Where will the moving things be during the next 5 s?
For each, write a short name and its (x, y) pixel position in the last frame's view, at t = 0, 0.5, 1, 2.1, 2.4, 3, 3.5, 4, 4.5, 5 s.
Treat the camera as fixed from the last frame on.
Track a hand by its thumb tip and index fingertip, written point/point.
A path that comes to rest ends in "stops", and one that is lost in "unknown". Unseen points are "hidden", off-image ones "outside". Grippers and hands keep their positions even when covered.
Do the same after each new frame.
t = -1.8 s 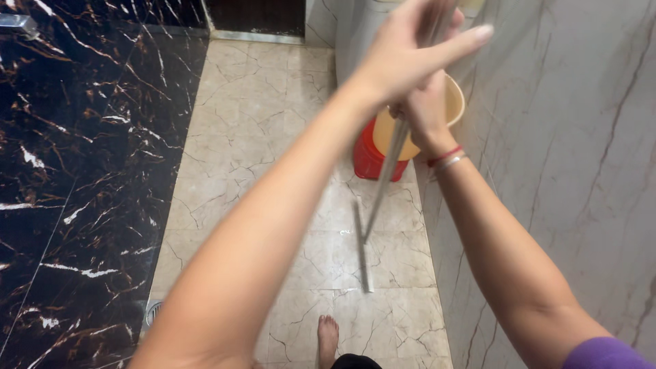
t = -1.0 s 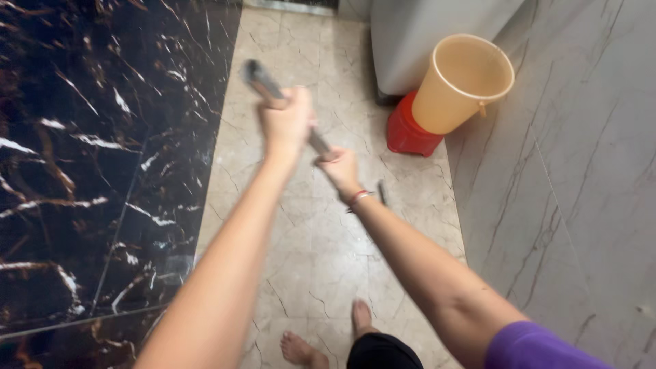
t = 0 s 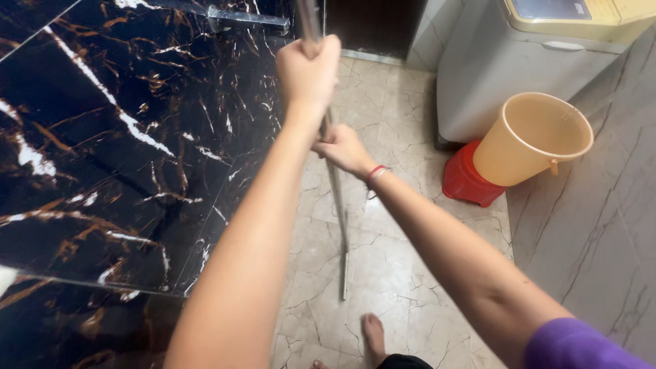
long-handled steel floor squeegee: (331, 164) (339, 143) (282, 188) (334, 115) (370, 62) (390, 16) outside outside outside outside
left hand: (330, 38)/(327, 66) (311, 64)/(318, 81) (205, 83)/(212, 96) outside outside outside outside outside outside outside
right hand: (311, 143)/(320, 153) (319, 139)/(336, 141) (259, 171)/(268, 175) (328, 100)/(333, 107) (362, 59)/(364, 59) (381, 28)/(387, 16) (376, 8)/(381, 6) outside outside/(353, 3) (316, 14)/(325, 15)

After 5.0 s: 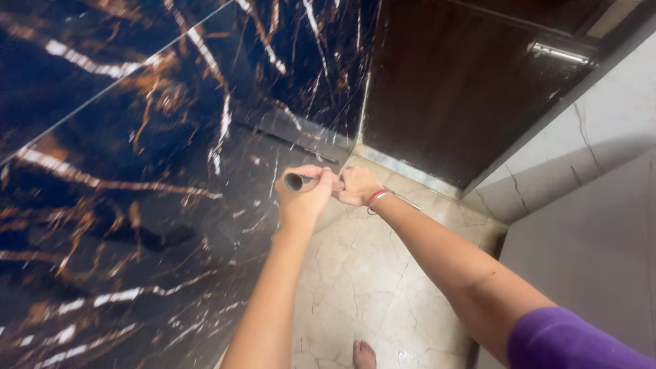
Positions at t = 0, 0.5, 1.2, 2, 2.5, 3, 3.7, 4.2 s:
long-handled steel floor squeegee: (337, 186) (270, 211) (368, 267) (450, 296) (223, 363) outside outside outside
left hand: (327, 169)/(332, 174) (245, 184)/(249, 190) (409, 181)/(407, 196) (493, 246)/(492, 276) (169, 323)/(166, 364) outside outside outside
right hand: (336, 191)/(349, 190) (268, 219)/(292, 216) (351, 241)/(366, 243) (406, 283)/(409, 286) (219, 350)/(231, 352) outside outside outside

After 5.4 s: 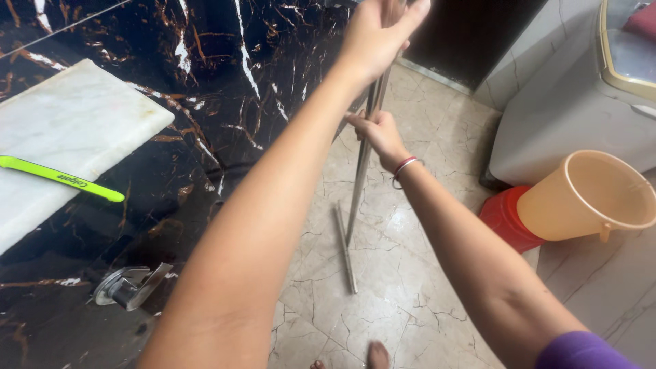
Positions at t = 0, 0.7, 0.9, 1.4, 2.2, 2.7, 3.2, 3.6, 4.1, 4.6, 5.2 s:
long-handled steel floor squeegee: (366, 149) (291, 119) (243, 120) (238, 152) (327, 130) (279, 166) (278, 233) (322, 276) outside outside (286, 162)
left hand: (426, 6)/(408, 24) (267, 31)/(243, 30) (197, 25)/(171, 27) outside (322, 88)/(308, 88) (240, 117)/(222, 122) (195, 178)/(163, 190) (275, 214)/(222, 239) outside outside (279, 79)/(264, 105)
right hand: (351, 120)/(359, 133) (278, 137)/(279, 137) (230, 138)/(233, 137) (202, 135)/(210, 139) (319, 140)/(334, 138) (265, 177)/(280, 169) (236, 240)/(251, 225) (276, 275)/(280, 253) outside/(315, 352) outside (256, 198)/(242, 190)

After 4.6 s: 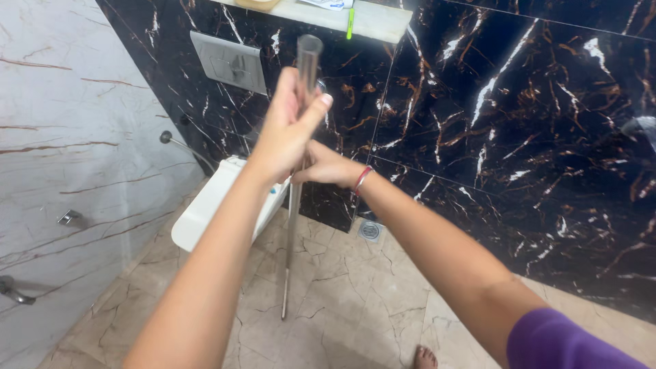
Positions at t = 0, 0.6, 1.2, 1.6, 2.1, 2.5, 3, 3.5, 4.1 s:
long-handled steel floor squeegee: (296, 190) (427, 146) (510, 136) (459, 210) (465, 129) (482, 95) (492, 84) (512, 104) (508, 111)
left hand: (329, 97)/(315, 90) (473, 96)/(450, 101) (583, 77)/(555, 77) (536, 92)/(522, 90) (498, 55)/(491, 54) (516, 13)/(508, 9) outside outside/(558, 6) outside/(539, 21)
right hand: (291, 185)/(280, 164) (393, 145)/(394, 138) (473, 144)/(476, 136) (434, 169)/(432, 169) (431, 137)/(434, 142) (452, 91)/(453, 99) (460, 81)/(462, 87) (473, 89)/(475, 89) (475, 86)/(473, 91)

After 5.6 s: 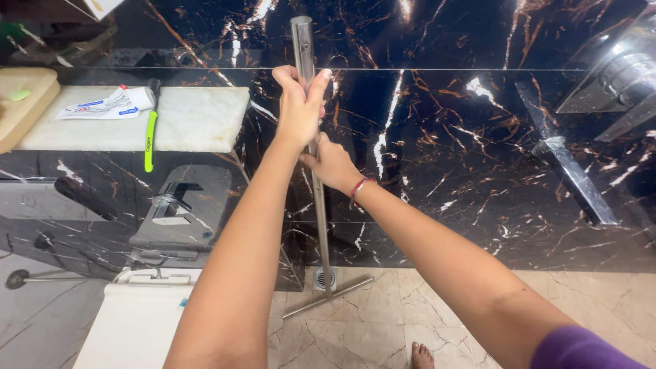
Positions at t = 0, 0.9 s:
long-handled steel floor squeegee: (317, 184) (297, 186)
left hand: (326, 75)/(299, 78) (288, 108)/(236, 51)
right hand: (302, 157)/(319, 146) (301, 161)/(321, 125)

